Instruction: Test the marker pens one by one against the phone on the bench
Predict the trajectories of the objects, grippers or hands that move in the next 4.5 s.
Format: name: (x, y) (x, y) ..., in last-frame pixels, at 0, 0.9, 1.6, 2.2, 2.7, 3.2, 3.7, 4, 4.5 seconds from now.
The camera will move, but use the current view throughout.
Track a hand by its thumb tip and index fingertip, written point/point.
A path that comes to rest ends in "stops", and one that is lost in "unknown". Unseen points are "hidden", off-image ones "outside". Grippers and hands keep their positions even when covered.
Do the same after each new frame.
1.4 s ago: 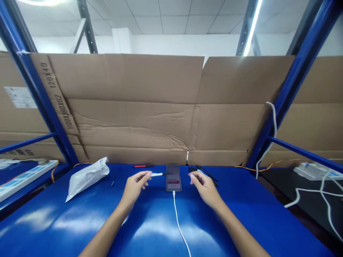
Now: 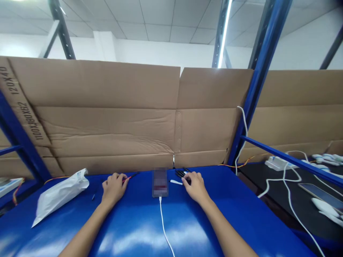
red pen: (128, 178) (147, 202) (151, 201) (152, 200) (147, 202) (139, 203) (136, 202) (144, 198) (140, 197)
black pen grip section: (136, 174) (158, 203) (161, 199) (166, 198) (168, 199) (176, 191) (172, 201) (177, 197) hidden
left hand: (128, 177)/(127, 178) (148, 194)/(148, 204) (153, 204)/(156, 202) (151, 204)/(157, 200) (146, 201)/(147, 208) (142, 193)/(145, 192) (145, 199)/(149, 197) (145, 201)/(150, 198) (145, 199)/(153, 198)
right hand: (184, 178)/(184, 180) (160, 208)/(158, 205) (164, 195)/(166, 207) (163, 199)/(161, 203) (164, 202)/(160, 202) (169, 190)/(170, 195) (168, 202)/(167, 204) (174, 197)/(170, 198) (170, 200)/(168, 196)

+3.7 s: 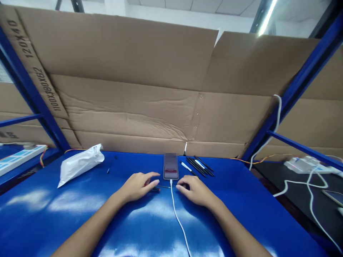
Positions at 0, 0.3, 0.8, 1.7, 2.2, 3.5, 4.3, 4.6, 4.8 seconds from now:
red pen: (150, 182) (158, 180) (155, 178) (160, 179) (163, 180) (170, 178) (174, 174) (178, 173) (180, 173)
black pen grip section: (184, 186) (188, 182) hidden hidden (178, 187) hidden hidden (176, 191) (176, 191)
left hand: (157, 180)/(159, 178) (157, 181)/(161, 180) (157, 180)/(164, 180) (163, 184)/(162, 183) (159, 179)/(160, 179) (157, 178)/(158, 179) (155, 170)/(152, 177) (158, 174)/(160, 171) (157, 172)/(160, 169)
right hand: (179, 186)/(177, 188) (185, 183)/(180, 182) (182, 184)/(179, 181) (178, 185)/(174, 182) (178, 191)/(179, 190) (181, 178)/(179, 180) (175, 183)/(175, 185) (178, 180)/(176, 180) (181, 179)/(179, 180)

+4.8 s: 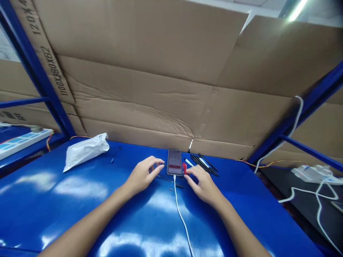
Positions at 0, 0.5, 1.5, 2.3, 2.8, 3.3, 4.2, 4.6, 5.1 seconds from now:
red pen: (185, 169) (175, 173) (173, 182) (172, 196) stops
left hand: (162, 166)/(164, 164) (163, 167)/(166, 165) (167, 187)/(169, 184) (170, 189)/(172, 190) (170, 184)/(171, 186) (172, 181)/(173, 183) (167, 185)/(171, 187) (167, 187)/(170, 187) (157, 174)/(157, 176)
right hand: (186, 176)/(183, 176) (184, 179)/(181, 180) (184, 181)/(181, 182) (187, 178)/(184, 176) (185, 180)/(184, 180) (183, 179)/(181, 183) (185, 177)/(182, 178) (185, 186)/(183, 186) (184, 183)/(182, 185)

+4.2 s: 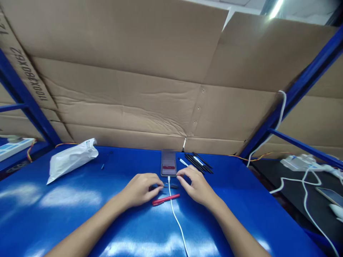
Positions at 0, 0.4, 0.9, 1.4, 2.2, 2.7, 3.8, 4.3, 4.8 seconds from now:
red pen: (166, 199) (166, 199) (166, 199) (166, 199) (166, 199) (166, 199) (169, 193) (163, 179) (162, 178)
left hand: (161, 187)/(165, 189) (161, 189)/(164, 188) (151, 177)/(152, 179) (151, 173)/(150, 176) (155, 177)/(155, 179) (157, 180)/(157, 183) (163, 194)/(165, 197) (158, 175)/(159, 182) (159, 176)/(159, 182)
right hand: (179, 177)/(176, 179) (180, 186)/(177, 186) (179, 183)/(177, 186) (181, 180)/(179, 182) (178, 180)/(177, 183) (174, 184)/(172, 185) (183, 178)/(182, 177) (181, 178)/(178, 178) (179, 180)/(176, 179)

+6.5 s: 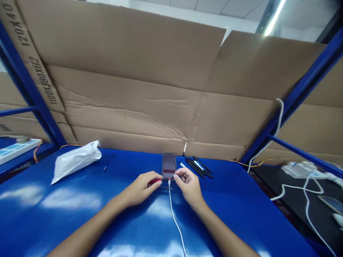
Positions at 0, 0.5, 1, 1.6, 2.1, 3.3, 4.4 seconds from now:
red pen: (155, 181) (155, 180) (158, 174) (157, 171) (157, 173) (163, 181) (163, 178)
thin pen refill: (165, 188) (165, 188) (160, 188) hidden hidden (166, 180) hidden
left hand: (161, 182)/(164, 182) (162, 181)/(164, 181) (157, 175)/(161, 174) (154, 172)/(157, 172) (155, 173)/(159, 174) (162, 182)/(167, 181) (159, 180)/(165, 178)
right hand: (175, 174)/(176, 175) (171, 178)/(169, 178) (171, 190)/(168, 189) (181, 177)/(180, 179) (181, 177)/(180, 181) (174, 183)/(172, 185) (185, 184)/(183, 185)

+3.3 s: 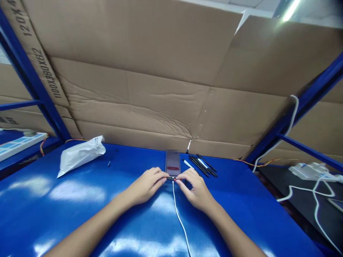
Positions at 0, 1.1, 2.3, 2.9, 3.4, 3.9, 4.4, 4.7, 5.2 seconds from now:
black pen grip section: hidden hidden (183, 182) (182, 179) (179, 178) (176, 179) (177, 183) stops
left hand: (166, 179)/(171, 178) (163, 177)/(168, 175) (164, 177)/(168, 175) (163, 177)/(168, 176) (164, 179)/(168, 177) (165, 180)/(170, 178) (168, 184)/(174, 180) stops
right hand: (178, 181)/(176, 182) (189, 182)/(186, 182) (189, 184)/(182, 182) (182, 185)/(180, 183) (181, 180)/(178, 180) (178, 181)/(175, 181) (180, 175)/(178, 188) (178, 180)/(178, 189) (177, 181)/(182, 198)

